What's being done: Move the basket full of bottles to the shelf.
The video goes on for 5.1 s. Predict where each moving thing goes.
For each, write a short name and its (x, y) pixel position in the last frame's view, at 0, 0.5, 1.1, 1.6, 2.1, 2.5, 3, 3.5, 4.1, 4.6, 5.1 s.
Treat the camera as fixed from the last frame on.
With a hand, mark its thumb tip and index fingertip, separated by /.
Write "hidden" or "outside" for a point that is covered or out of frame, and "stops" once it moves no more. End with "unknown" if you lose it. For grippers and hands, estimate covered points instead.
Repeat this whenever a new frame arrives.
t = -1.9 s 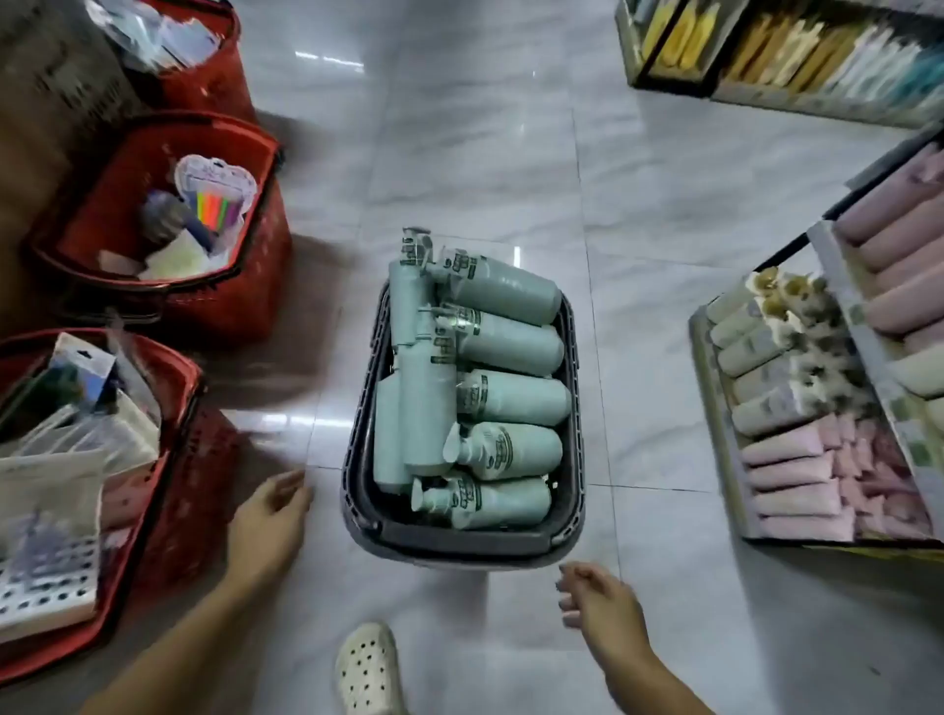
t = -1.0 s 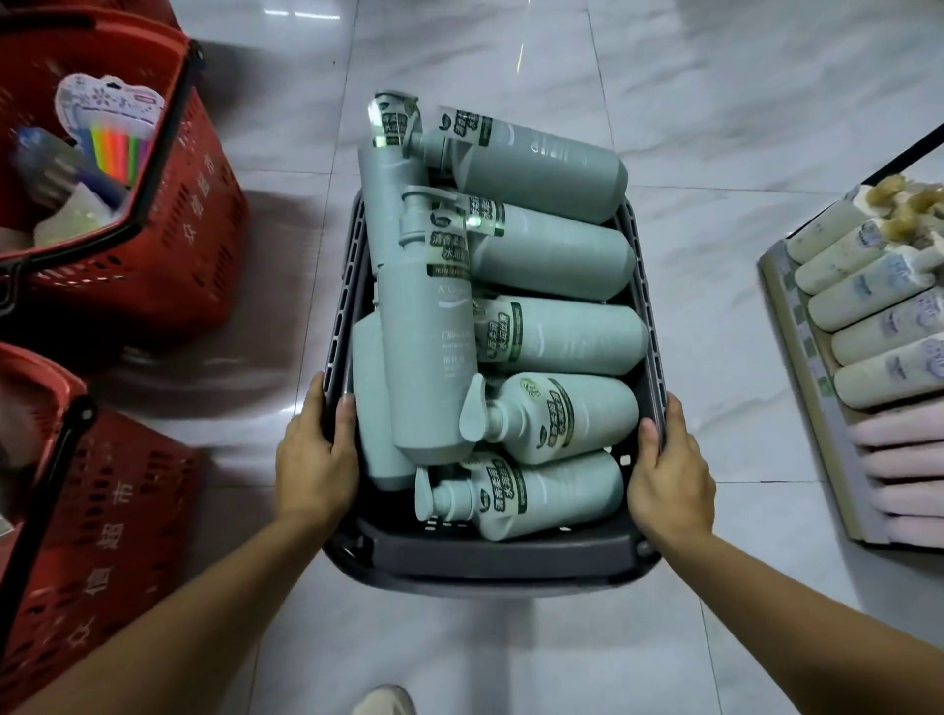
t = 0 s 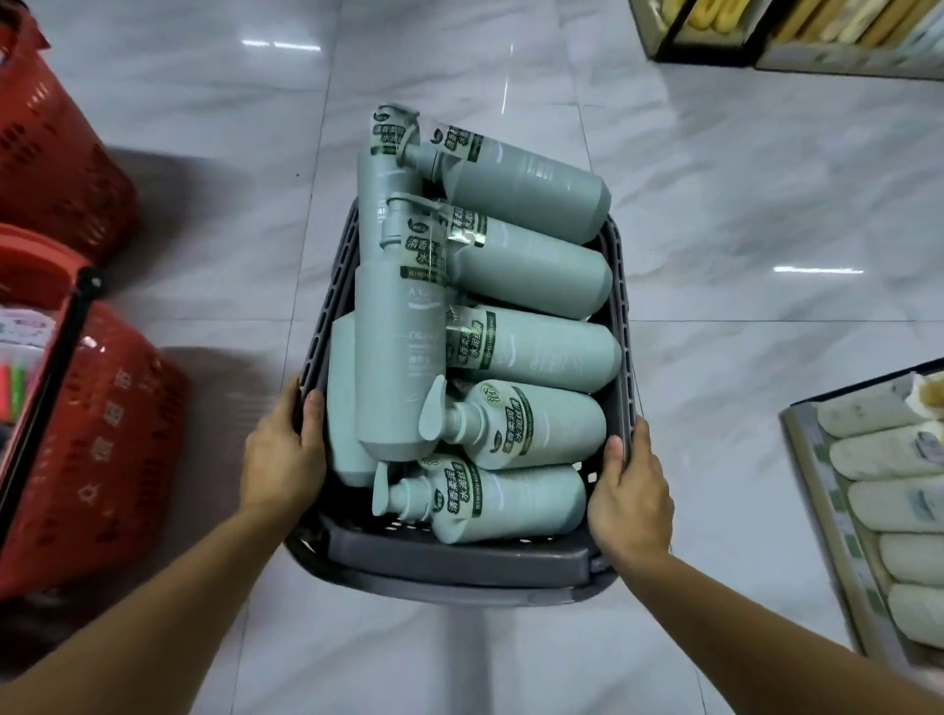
dark gray shopping basket: (465, 405) (480, 194) (515, 13) outside outside outside outside outside outside outside outside
mint green pump bottle: (401, 342) (438, 142) outside outside outside outside outside outside outside outside outside
mint green pump bottle: (383, 192) (426, 12) outside outside outside outside outside outside outside outside outside
left hand: (314, 393)/(311, 377) (363, 193)/(358, 188) (423, 18)/(416, 21) outside outside outside outside outside outside outside outside
right hand: (615, 437)/(638, 413) (599, 237)/(617, 229) (607, 55)/(619, 58) outside outside outside outside outside outside outside outside

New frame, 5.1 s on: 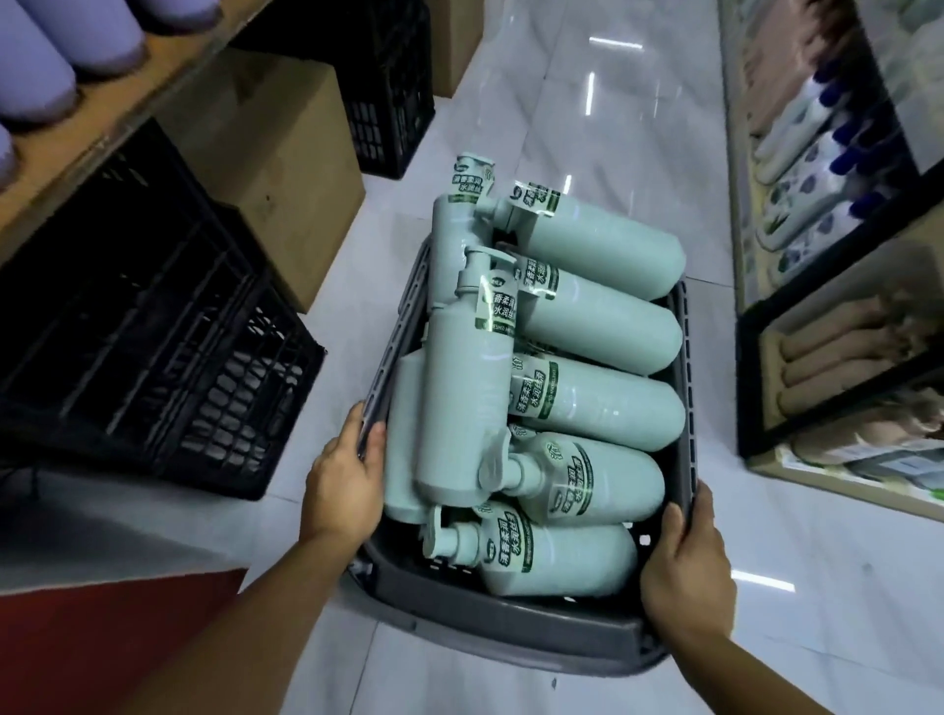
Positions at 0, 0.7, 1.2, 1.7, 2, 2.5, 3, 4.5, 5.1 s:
dark gray shopping basket: (531, 457) (508, 379) (556, 260) (608, 151) (623, 104) (637, 48) (642, 14) (581, 26) (565, 24)
mint green pump bottle: (466, 389) (466, 298) (525, 176) (583, 75) (600, 35) outside outside outside outside
mint green pump bottle: (456, 236) (478, 175) (529, 91) (574, 14) outside outside outside outside outside
left hand: (375, 424)/(360, 396) (388, 321)/(380, 306) (451, 213)/(439, 208) (516, 117)/(501, 121) (540, 74)/(524, 80) (564, 26)/(547, 35) outside/(554, 7) (513, 2)/(503, 28) (484, 29)/(446, 31)
right hand: (672, 507)/(693, 481) (640, 437)/(665, 423) (668, 303)/(690, 298) (699, 177)/(720, 177) (708, 123)/(726, 123) (716, 60)/(731, 62) (714, 24)/(727, 26) (643, 46)/(662, 42) (641, 68)/(629, 67)

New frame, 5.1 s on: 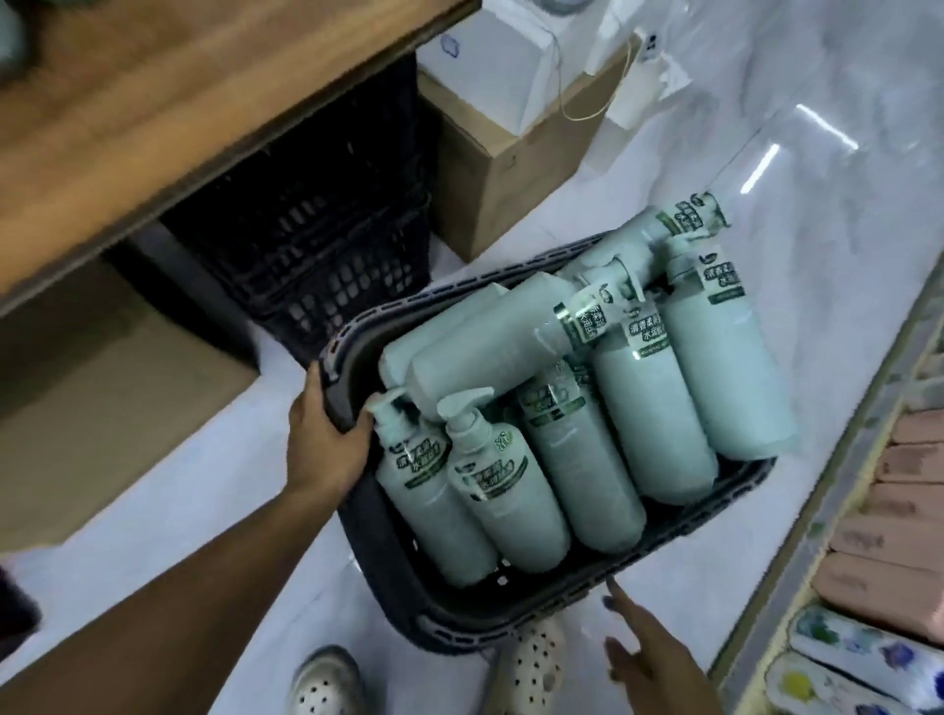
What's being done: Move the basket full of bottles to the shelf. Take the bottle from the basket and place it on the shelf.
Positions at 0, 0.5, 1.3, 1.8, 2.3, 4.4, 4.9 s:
dark gray shopping basket: (538, 435) (529, 409) (433, 472) (353, 516) (320, 544) (206, 440) (206, 440)
mint green pump bottle: (501, 339) (463, 324) (344, 361) (184, 461) (67, 565) hidden hidden
mint green pump bottle: (634, 248) (605, 238) (526, 259) (379, 305) (295, 339) stops
left hand: (375, 398)/(319, 358) (330, 412)/(306, 437) (203, 451)/(188, 450) (45, 599)/(28, 596) outside unknown
right hand: (605, 630)/(603, 575) (729, 292)/(696, 316) (628, 294)/(584, 335) (484, 315)/(455, 358) (422, 339)/(411, 333) unknown

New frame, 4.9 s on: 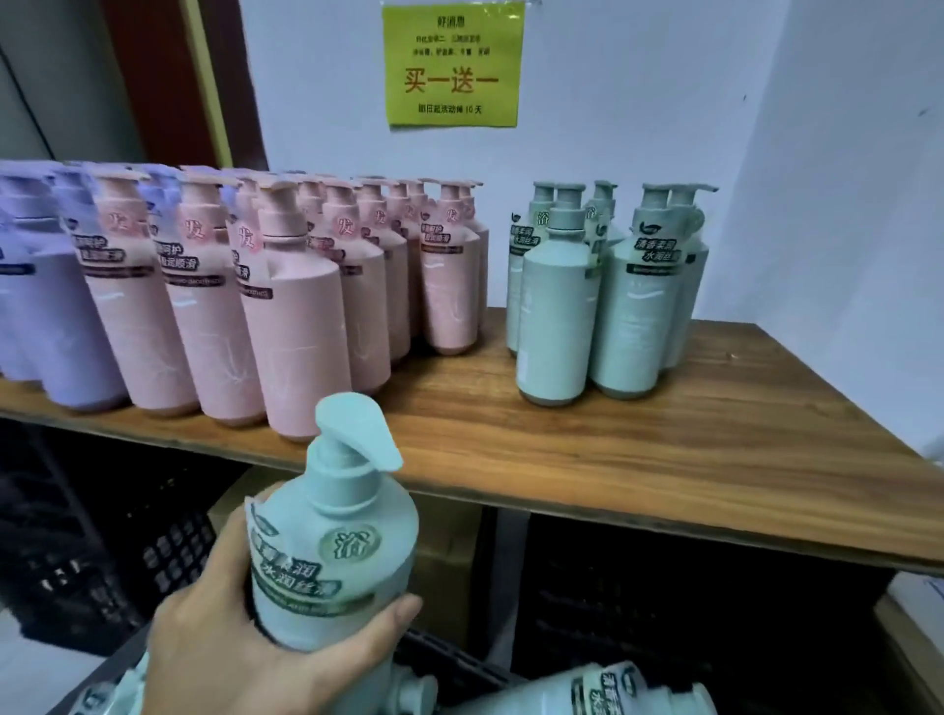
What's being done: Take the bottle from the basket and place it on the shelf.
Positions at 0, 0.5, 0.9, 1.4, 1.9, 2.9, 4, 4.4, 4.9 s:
mint green pump bottle: hidden hidden (441, 319) (440, 338) (452, 327) outside (547, 219) (537, 217) (525, 219)
mint green pump bottle: (568, 697) outside outside (531, 651) (594, 341) outside (592, 206) (580, 219) (572, 205)

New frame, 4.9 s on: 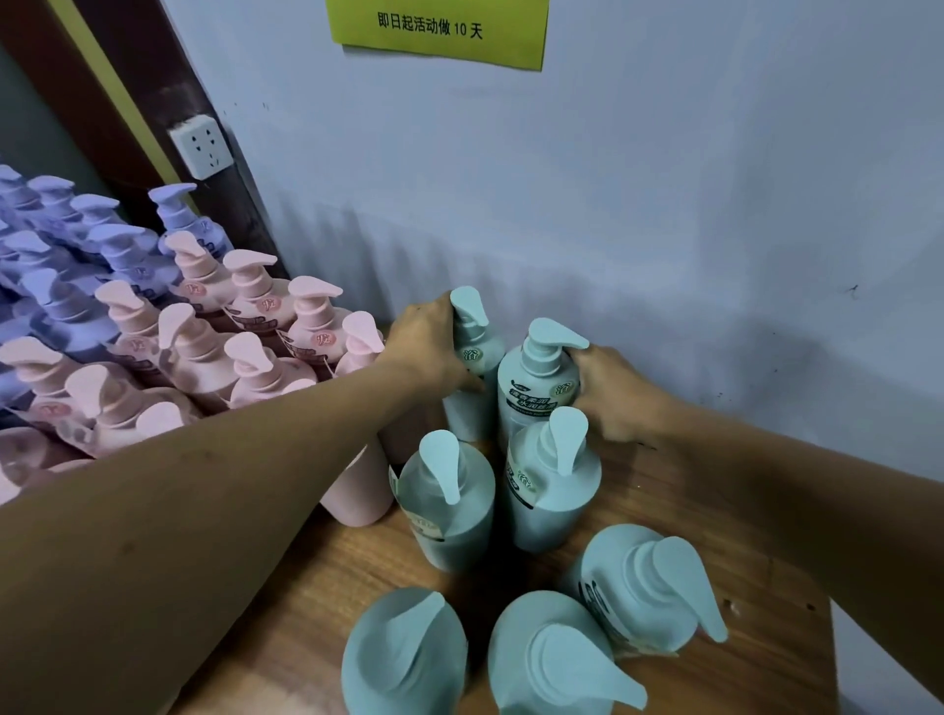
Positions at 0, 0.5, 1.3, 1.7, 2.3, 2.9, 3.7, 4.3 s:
mint green pump bottle: (534, 389) (535, 387) (516, 379) (518, 380) (528, 384) stops
mint green pump bottle: (550, 484) (550, 484) (550, 484) (550, 484) (550, 484) (550, 484) (613, 476) (618, 439)
mint green pump bottle: (447, 504) (447, 504) (447, 504) (447, 504) (447, 504) (447, 504) (455, 514) (467, 510)
left hand: (489, 386)/(463, 327) (481, 382)/(459, 324) (459, 350)/(440, 306) (475, 356)/(445, 311) (484, 377)/(451, 317) (507, 421)/(474, 406) (465, 503)/(461, 451) (469, 508)/(467, 454)
right hand: (549, 414)/(528, 359) (548, 413)/(535, 348) (521, 409)/(523, 336) (491, 398)/(513, 347) (521, 408)/(519, 350) (577, 399)/(568, 398) (620, 450)/(635, 423) (582, 367)/(586, 308)

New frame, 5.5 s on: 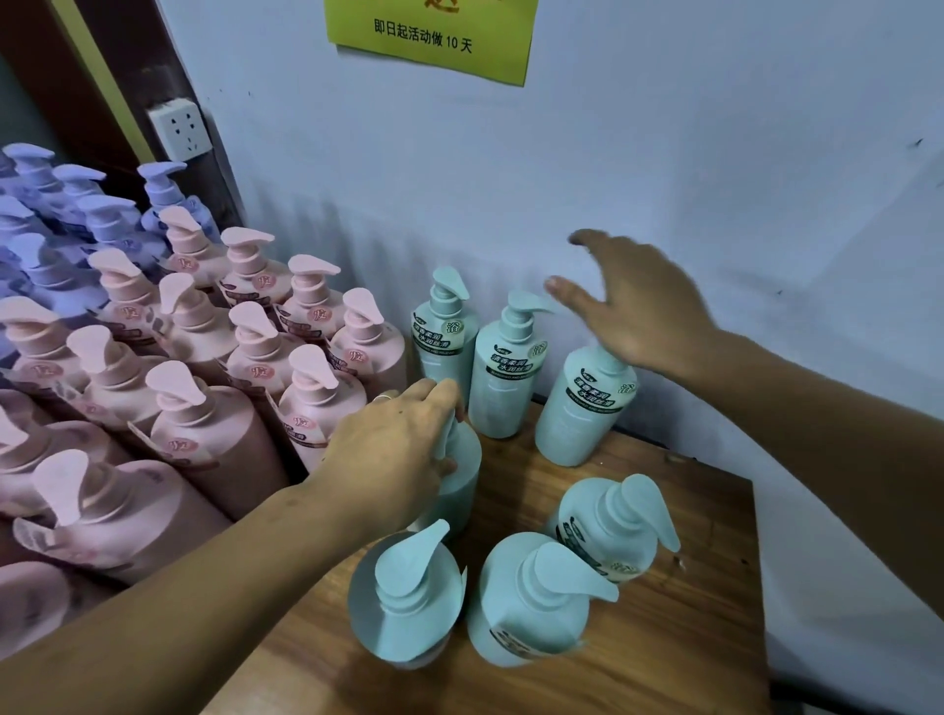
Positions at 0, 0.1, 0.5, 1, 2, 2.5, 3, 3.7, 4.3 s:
mint green pump bottle: (586, 402) (586, 402) (573, 396) (560, 397) (583, 413) stops
mint green pump bottle: (453, 472) (453, 468) (453, 471) (443, 477) (636, 450) (670, 460) (657, 450) (648, 423) (638, 434)
mint green pump bottle: (605, 531) (605, 531) (605, 531) (605, 531) (656, 564) (769, 499) (746, 484) (737, 481) (716, 456)
left hand: (458, 458)/(457, 410) (457, 456)/(456, 409) (456, 459)/(452, 413) (454, 465)/(451, 414) (694, 430)/(673, 385) (721, 420)/(701, 392) (722, 413)/(691, 385) (697, 387)/(672, 363) (696, 395)/(668, 372)
right hand: (546, 282)/(570, 241) (582, 326)/(602, 305) (569, 337)/(582, 336) (555, 334)/(574, 333) (683, 543)/(686, 504) (796, 452)/(809, 434) (772, 432)/(781, 408) (759, 424)/(775, 413) (736, 413)/(740, 395)

